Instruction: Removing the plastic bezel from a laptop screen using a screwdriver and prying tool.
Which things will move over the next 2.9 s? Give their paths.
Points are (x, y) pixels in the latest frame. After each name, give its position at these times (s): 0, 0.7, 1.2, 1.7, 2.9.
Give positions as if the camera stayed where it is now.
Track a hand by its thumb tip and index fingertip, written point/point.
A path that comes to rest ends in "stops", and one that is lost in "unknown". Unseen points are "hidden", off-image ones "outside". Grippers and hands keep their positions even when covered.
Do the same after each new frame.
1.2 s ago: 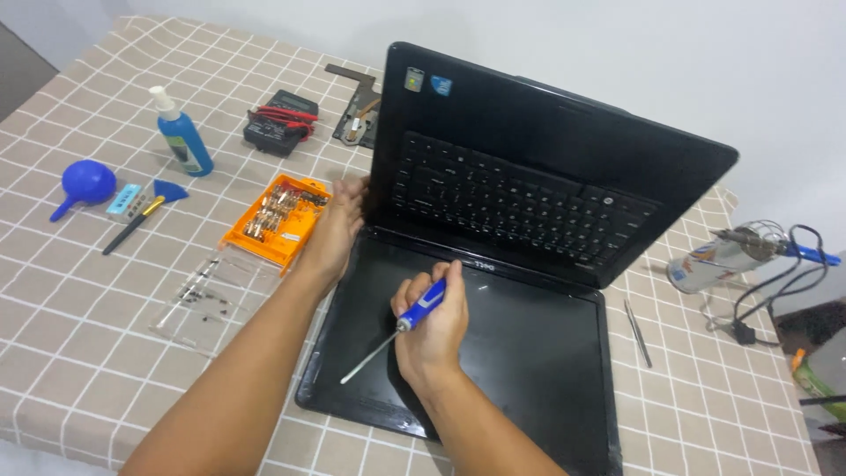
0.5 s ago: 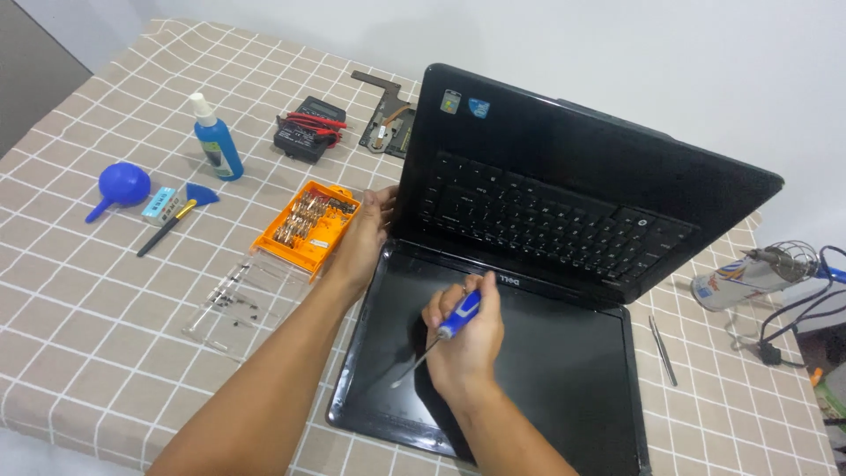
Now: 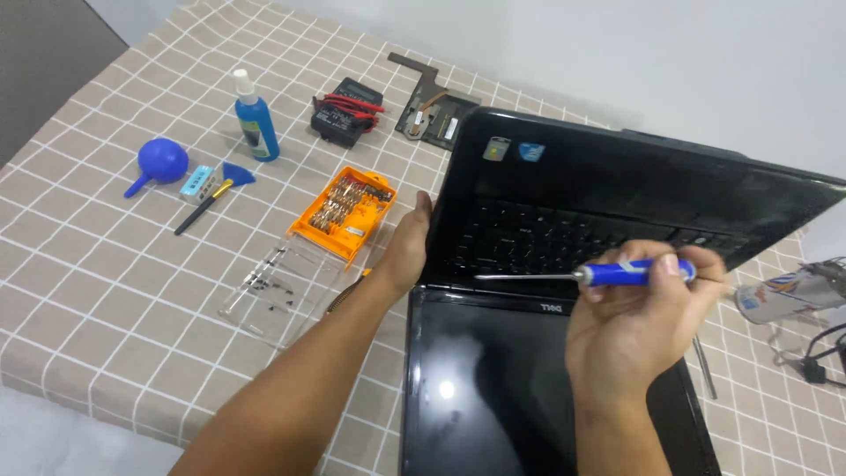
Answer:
blue-handled screwdriver: (595, 275) (490, 261) (479, 263) (484, 260) (475, 263)
black Dell laptop: (575, 294) (550, 270) stops
left hand: (419, 194)/(467, 223) (429, 192)/(467, 207) (431, 191)/(471, 201) stops
right hand: (655, 259)/(683, 257) (505, 269)/(551, 247) (492, 278)/(531, 252) (497, 270)/(531, 244) (481, 273)/(507, 249)

